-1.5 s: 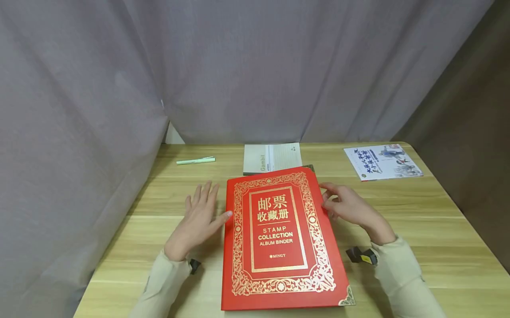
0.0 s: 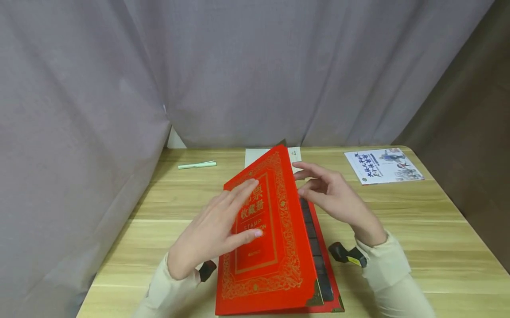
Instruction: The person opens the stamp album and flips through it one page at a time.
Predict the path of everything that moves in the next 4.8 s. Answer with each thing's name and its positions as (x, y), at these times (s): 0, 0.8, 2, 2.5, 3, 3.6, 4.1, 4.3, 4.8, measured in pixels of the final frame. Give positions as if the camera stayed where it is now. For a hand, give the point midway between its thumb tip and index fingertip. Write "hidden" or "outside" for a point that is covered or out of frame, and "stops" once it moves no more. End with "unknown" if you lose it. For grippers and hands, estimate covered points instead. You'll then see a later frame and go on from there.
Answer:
red stamp album binder: (265, 231) (266, 232) (260, 238) (257, 240) (238, 239) (233, 234) (229, 238) (230, 240) (227, 243)
left hand: (269, 207) (293, 234) (269, 235) (242, 233) (219, 231) (146, 232) (117, 250) (113, 250) (114, 256)
right hand: (303, 178) (288, 182) (299, 188) (304, 190) (304, 193) (306, 197) (307, 198) stops

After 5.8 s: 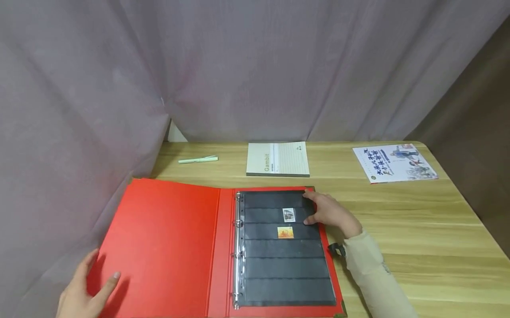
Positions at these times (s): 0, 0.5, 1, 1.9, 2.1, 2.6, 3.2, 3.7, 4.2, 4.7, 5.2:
left hand: (117, 257) (134, 258) (167, 254) (224, 249) (228, 250) (228, 254) stops
right hand: (311, 208) (312, 209) (312, 210) (311, 210) (311, 210) (310, 210) (312, 206) (315, 203) (321, 205) (327, 219) (323, 229)

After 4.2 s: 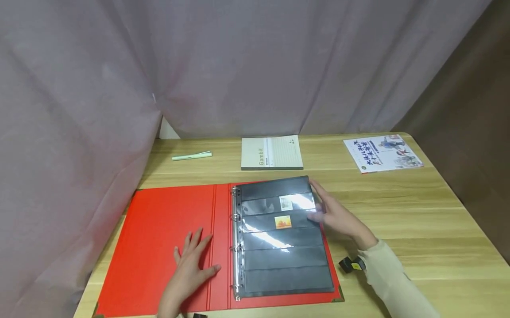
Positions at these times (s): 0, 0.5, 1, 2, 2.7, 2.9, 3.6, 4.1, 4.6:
black album page with white and orange stamps: (280, 235) (280, 234) (279, 233) (268, 231) (257, 226) (255, 226) (250, 223) (246, 224) (240, 229)
right hand: (316, 196) (322, 209) (319, 219) (300, 225) (283, 231) (279, 235) (273, 237) (286, 208) (296, 199)

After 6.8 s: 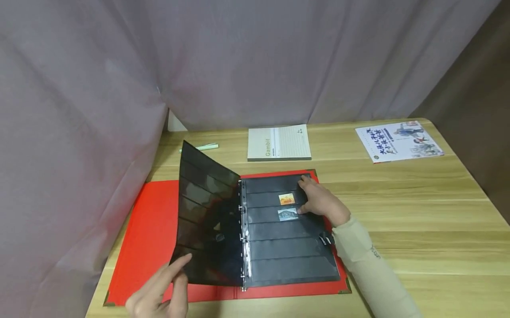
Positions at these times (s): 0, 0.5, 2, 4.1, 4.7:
black album page with white and orange stamps: (210, 223) (203, 223) (202, 230) stops
left hand: (194, 261) (173, 257) (164, 259) unknown

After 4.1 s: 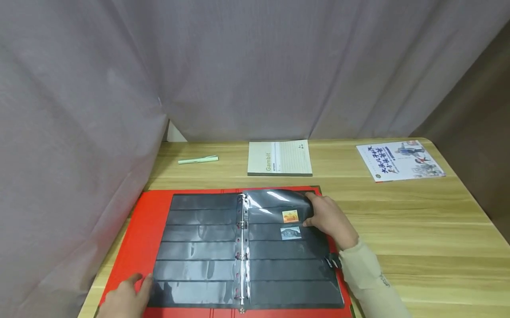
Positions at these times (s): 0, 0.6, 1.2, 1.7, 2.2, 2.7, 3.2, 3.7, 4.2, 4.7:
black album page with orange and pale blue stamps: (288, 246) (289, 246) (289, 245) (288, 245) (288, 244) (289, 244) (287, 243) (286, 242) (284, 241) (279, 240)
right hand: (312, 208) (312, 205) (316, 195) (324, 193) (322, 194) (322, 203) (325, 211) (327, 222) (324, 221) (314, 217)

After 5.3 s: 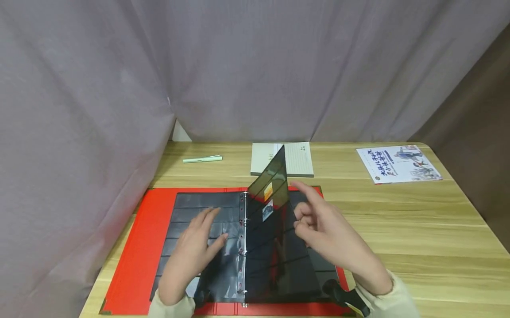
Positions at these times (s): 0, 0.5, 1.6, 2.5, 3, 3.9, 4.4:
black album page with orange and pale blue stamps: (271, 231) (255, 229) (231, 228) (209, 235) (202, 241) (198, 241) (201, 245)
left hand: (233, 222) (267, 218) (234, 217) (190, 220) (174, 228) (178, 240) (182, 242)
right hand: (300, 202) (275, 200) (283, 198) (313, 183) (310, 189) (316, 203) (317, 205)

